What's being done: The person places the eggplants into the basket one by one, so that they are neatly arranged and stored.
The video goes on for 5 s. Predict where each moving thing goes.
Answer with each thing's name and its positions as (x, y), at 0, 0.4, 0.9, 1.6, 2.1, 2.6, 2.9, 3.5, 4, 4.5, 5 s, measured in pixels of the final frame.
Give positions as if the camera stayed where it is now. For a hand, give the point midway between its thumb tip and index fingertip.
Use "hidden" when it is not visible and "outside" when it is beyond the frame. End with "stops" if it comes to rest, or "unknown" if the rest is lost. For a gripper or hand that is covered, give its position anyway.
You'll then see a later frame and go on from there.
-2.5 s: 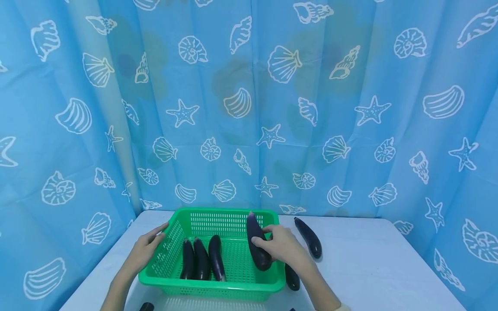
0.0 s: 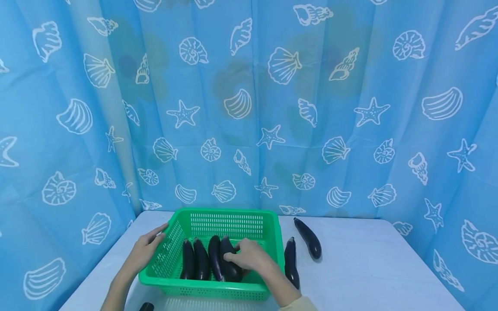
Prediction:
thick dark purple eggplant: (230, 261) (229, 260) (226, 259) (232, 263) (233, 263) (234, 263) (237, 263) (243, 262) stops
right hand: (234, 250) (233, 250) (231, 250) (236, 255) (237, 252) (236, 250) (237, 249) (245, 242) (259, 236) (274, 233) (282, 232)

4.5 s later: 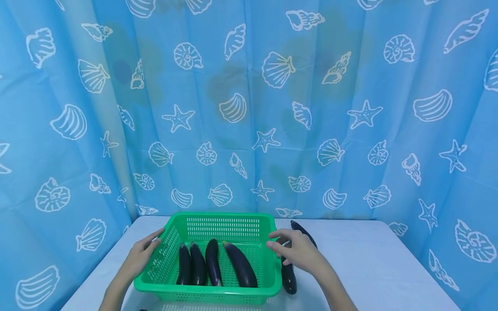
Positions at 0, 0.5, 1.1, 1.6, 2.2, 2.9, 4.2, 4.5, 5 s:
right hand: (270, 236) (278, 235) (283, 240) (288, 243) (291, 254) (290, 261) stops

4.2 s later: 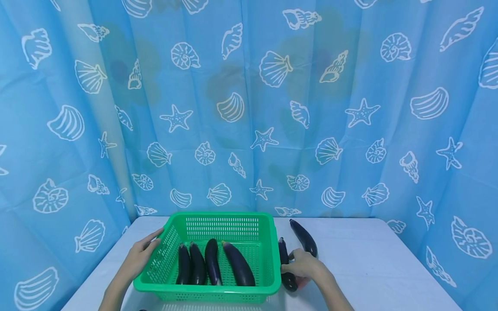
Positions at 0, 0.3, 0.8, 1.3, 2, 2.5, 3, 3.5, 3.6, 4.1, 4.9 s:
slender dark purple eggplant: (286, 265) (286, 265) (287, 265) (288, 263) (291, 257) (293, 254) (295, 251) (295, 247) (294, 247) (291, 246) (278, 244)
right hand: (288, 261) (288, 261) (288, 259) (289, 256) (294, 251) (296, 246) (297, 243) (297, 239) (297, 239) (294, 238) (281, 236)

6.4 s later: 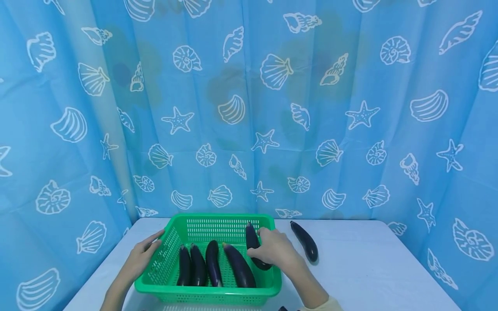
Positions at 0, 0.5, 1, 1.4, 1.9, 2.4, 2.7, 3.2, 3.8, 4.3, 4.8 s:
thick dark purple eggplant: (240, 266) (240, 266) (240, 266) (232, 266) stops
slender dark purple eggplant: (255, 248) (250, 253) (246, 257) (245, 260) (244, 263) (247, 265) (247, 264) (248, 265) stops
right hand: (258, 239) (251, 252) (248, 260) (248, 261) (247, 262) (246, 263) (246, 265) (245, 260) (245, 256) (250, 249) (258, 241)

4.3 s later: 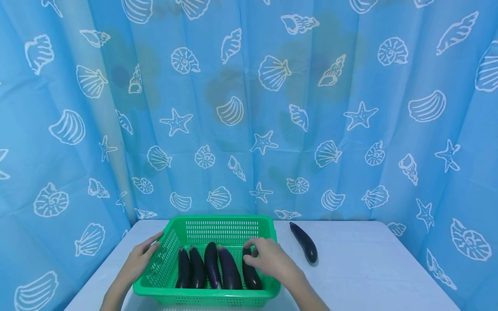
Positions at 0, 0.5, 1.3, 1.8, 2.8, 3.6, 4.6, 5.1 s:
right hand: (248, 250) (256, 243) (271, 237) (274, 237) (286, 238) (298, 239) (312, 239) (312, 241)

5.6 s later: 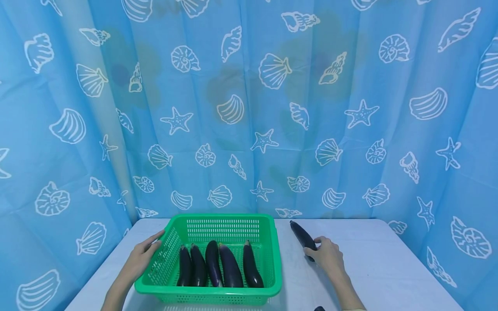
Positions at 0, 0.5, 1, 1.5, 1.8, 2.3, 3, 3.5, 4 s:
curved dark purple eggplant: (306, 240) (305, 242) (306, 243) (305, 245) (305, 245) (306, 244) (304, 238) (300, 231) (294, 228)
right hand: (313, 242) (314, 246) (313, 245) (314, 245) (314, 245) (314, 245) (312, 238) (307, 231) (302, 229)

